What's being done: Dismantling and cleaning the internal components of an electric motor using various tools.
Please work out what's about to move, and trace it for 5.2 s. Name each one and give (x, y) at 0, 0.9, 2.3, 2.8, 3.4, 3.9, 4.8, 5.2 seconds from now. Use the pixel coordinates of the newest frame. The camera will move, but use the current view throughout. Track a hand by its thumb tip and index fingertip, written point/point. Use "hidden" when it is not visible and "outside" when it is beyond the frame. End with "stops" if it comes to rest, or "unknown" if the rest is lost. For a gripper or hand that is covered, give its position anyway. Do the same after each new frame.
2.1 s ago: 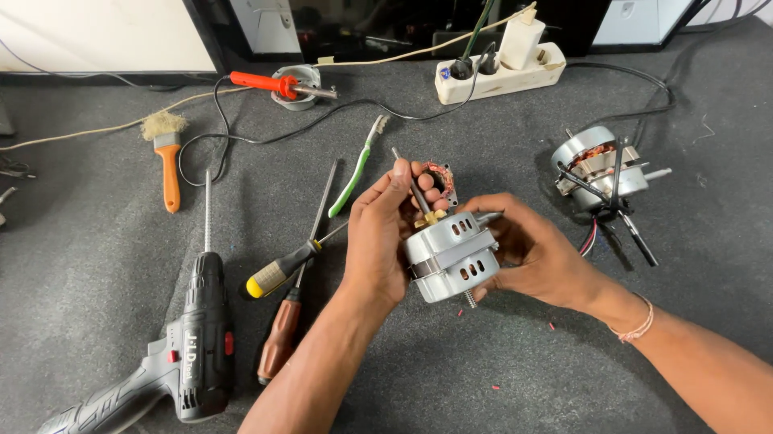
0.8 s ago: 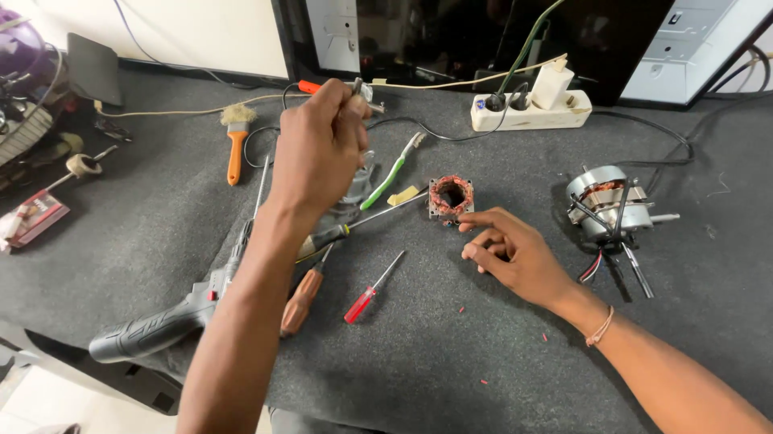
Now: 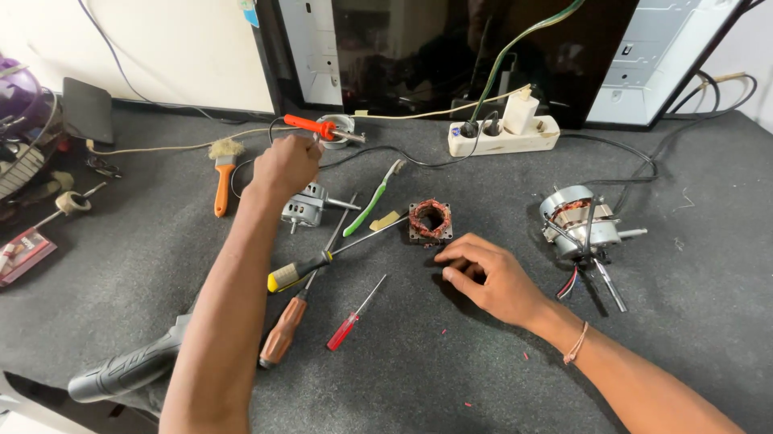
silver vented motor housing with shaft: (306, 205) (288, 192) (294, 187) stops
square stator with copper windings: (430, 222) (430, 222) (430, 222) (430, 222) (443, 222) (454, 222) (461, 239) (449, 241)
left hand: (322, 150)/(315, 163) (352, 156)/(344, 157) (392, 177)/(369, 181) (445, 203)/(434, 203) (451, 214)/(436, 198) (454, 219)/(452, 201) (449, 202)/(469, 191) (442, 201)/(464, 192)
right hand: (448, 271)/(438, 260) (444, 269)/(437, 262) (441, 270)/(434, 268) (445, 265)/(436, 259) (466, 241)/(459, 236) (471, 239)/(470, 214) (463, 240)/(467, 220) (466, 254)/(470, 224)

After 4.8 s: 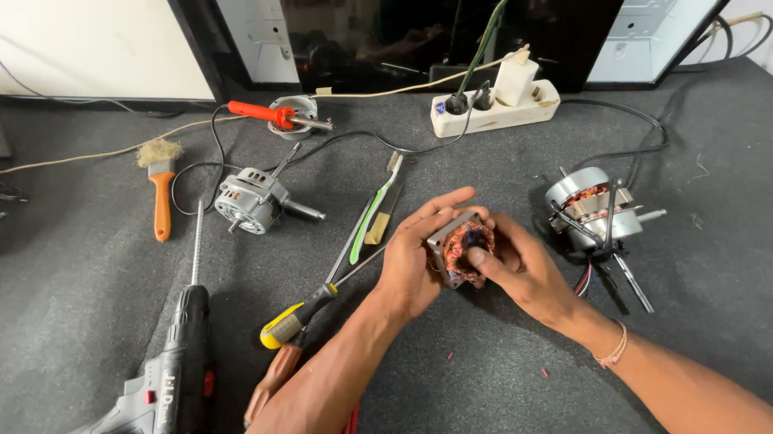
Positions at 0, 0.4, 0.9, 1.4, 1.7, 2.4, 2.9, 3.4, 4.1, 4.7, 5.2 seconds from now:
square stator with copper windings: (464, 250) (449, 253) (448, 258) (463, 255) (496, 232) (507, 211) (513, 207) (512, 211) (493, 214) (490, 217) (484, 220)
green and white toothbrush: (376, 207) (376, 207) (376, 207) (376, 207) (407, 209) (467, 206) (442, 191) (483, 218) (413, 198) (439, 207) (454, 200)
left hand: (448, 210)/(470, 191) (439, 210)/(464, 193) (432, 209)/(456, 197) (439, 198)/(448, 200) (388, 214)/(373, 206) (451, 229)/(456, 210) (425, 204)/(429, 199) (461, 235)/(469, 224) (407, 211)/(403, 216) (419, 222)/(413, 239) (444, 220)/(442, 223)
right hand: (468, 254)/(467, 223) (472, 269)/(471, 228) (466, 268)/(458, 221) (477, 230)/(463, 227) (518, 198)/(509, 231) (527, 190)/(510, 195) (535, 177)/(502, 185) (535, 183)/(509, 188) (526, 195)/(517, 201) (528, 198)/(508, 203) (525, 199)/(504, 196)

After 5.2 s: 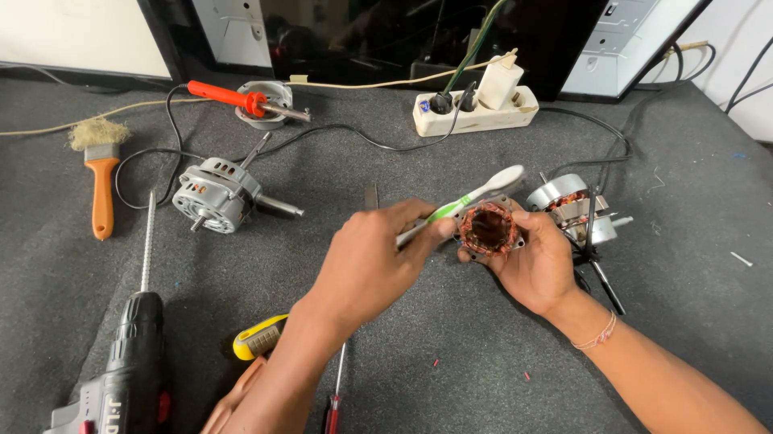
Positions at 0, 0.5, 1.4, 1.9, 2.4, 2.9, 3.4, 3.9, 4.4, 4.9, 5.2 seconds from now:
square stator with copper windings: (488, 229) (479, 248) (479, 242) (489, 223) (486, 224) (483, 226) (477, 228) (475, 241) (478, 228) (502, 228) (508, 216)
green and white toothbrush: (458, 206) (479, 217) (476, 212) (488, 249) (473, 240) (469, 228) (425, 184) (462, 213) (446, 199) (442, 178) (476, 208)
left hand: (444, 226)/(438, 229) (451, 238)/(452, 229) (444, 233)/(443, 227) (449, 261)/(455, 231) (437, 246)/(437, 236) (451, 251)/(447, 248) (426, 209)/(427, 229) (447, 235)/(437, 229) (439, 218)/(428, 225) (443, 197)/(442, 228) (467, 227)/(458, 254)
right hand: (518, 210)/(496, 205) (495, 240)/(481, 229) (500, 226)/(476, 216) (516, 197)/(485, 196) (507, 196)/(480, 197) (502, 201)/(479, 195) (501, 205)/(475, 207) (491, 229)/(475, 214) (500, 209)/(480, 207) (530, 190)/(496, 205) (542, 186)/(503, 197)

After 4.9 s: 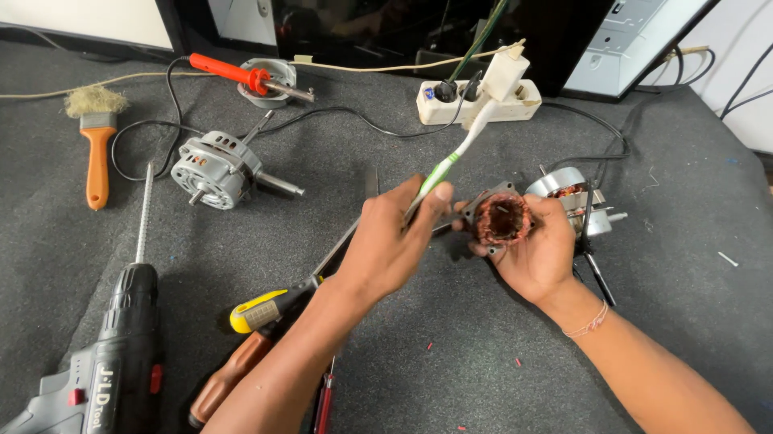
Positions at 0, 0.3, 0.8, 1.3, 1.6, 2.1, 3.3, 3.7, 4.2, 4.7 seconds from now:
square stator with copper windings: (500, 221) (506, 209) (508, 199) (506, 201) (501, 202) (502, 206) (483, 205) (483, 212) (478, 214) (485, 211)
green and white toothbrush: (446, 165) (476, 197) (451, 231) (447, 251) (452, 249) (413, 213) (453, 238) (451, 254) (457, 225) (471, 261)
left hand: (444, 186)/(441, 218) (467, 217)/(457, 244) (431, 258)/(420, 294) (417, 259)/(415, 309) (424, 263)/(428, 287) (385, 237)/(396, 257) (434, 254)/(426, 269) (424, 268)/(419, 285) (433, 252)/(433, 287) (459, 290)/(437, 335)
right hand: (530, 184)/(494, 197) (540, 179)/(502, 190) (540, 173)/(502, 179) (541, 175)/(505, 184) (534, 176)/(505, 185) (533, 182)/(501, 187) (521, 199)/(491, 187) (517, 200)/(494, 192) (538, 189)/(490, 195) (529, 201)/(492, 195)

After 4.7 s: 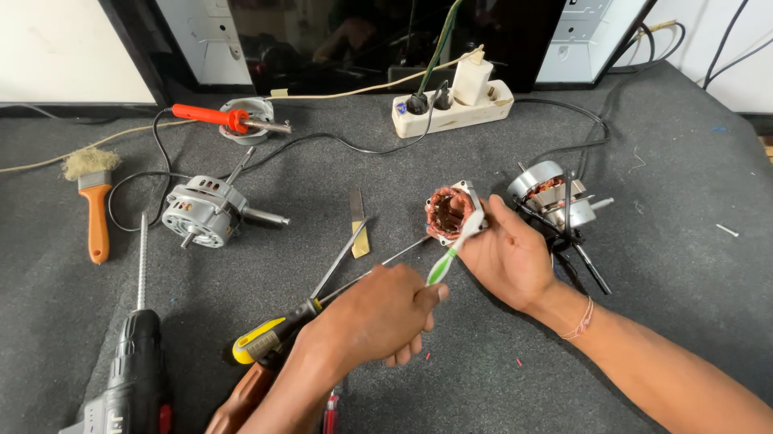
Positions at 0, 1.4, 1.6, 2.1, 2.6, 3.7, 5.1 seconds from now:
square stator with copper windings: (453, 212) (468, 204) (469, 205) (467, 206) (471, 203) (462, 252) (462, 255)
green and white toothbrush: (444, 262) (465, 251) (466, 259) (472, 248) (470, 253) (413, 241) (418, 248)
left hand: (438, 291)/(420, 336) (456, 273)/(442, 319) (456, 284)/(441, 324) (471, 273)/(450, 301) (468, 276)/(444, 306) (387, 246)/(388, 254) (395, 265)/(405, 261)
right hand: (492, 197)/(456, 196) (503, 195)/(459, 194) (504, 196)/(461, 191) (499, 190)/(462, 195) (504, 187)/(467, 191) (443, 268)/(438, 240) (450, 257)/(449, 252)

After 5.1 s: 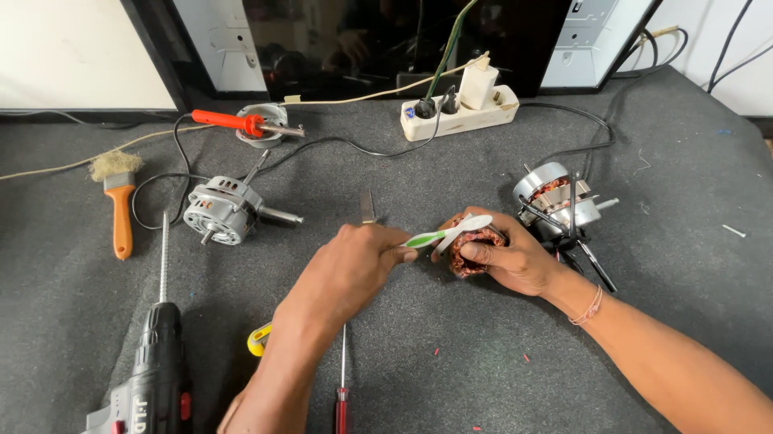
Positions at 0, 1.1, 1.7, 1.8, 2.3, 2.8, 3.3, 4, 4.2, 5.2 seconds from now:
square stator with copper windings: (471, 247) (468, 231) (478, 216) (475, 217) (472, 225) (482, 222) stops
green and white toothbrush: (429, 239) (412, 226) (398, 228) (396, 228) (429, 229) (439, 235) (426, 227) (453, 255) (402, 211) (410, 221)
left hand: (406, 254)/(416, 252) (389, 251)/(396, 259) (381, 257)/(383, 274) (378, 253)/(375, 271) (405, 250)/(414, 264) (416, 258)/(424, 257) (405, 247)/(412, 259) (428, 276)/(433, 277) (384, 241)/(390, 239) (393, 244)/(395, 247)
right hand: (459, 248)/(458, 244) (463, 253)/(461, 225) (467, 236)/(487, 221) (466, 239)/(486, 226) (460, 241)/(466, 219) (445, 235)/(472, 213) (452, 228)/(488, 225) (455, 233)/(482, 223) (455, 231)/(491, 228) (454, 230)/(481, 201)

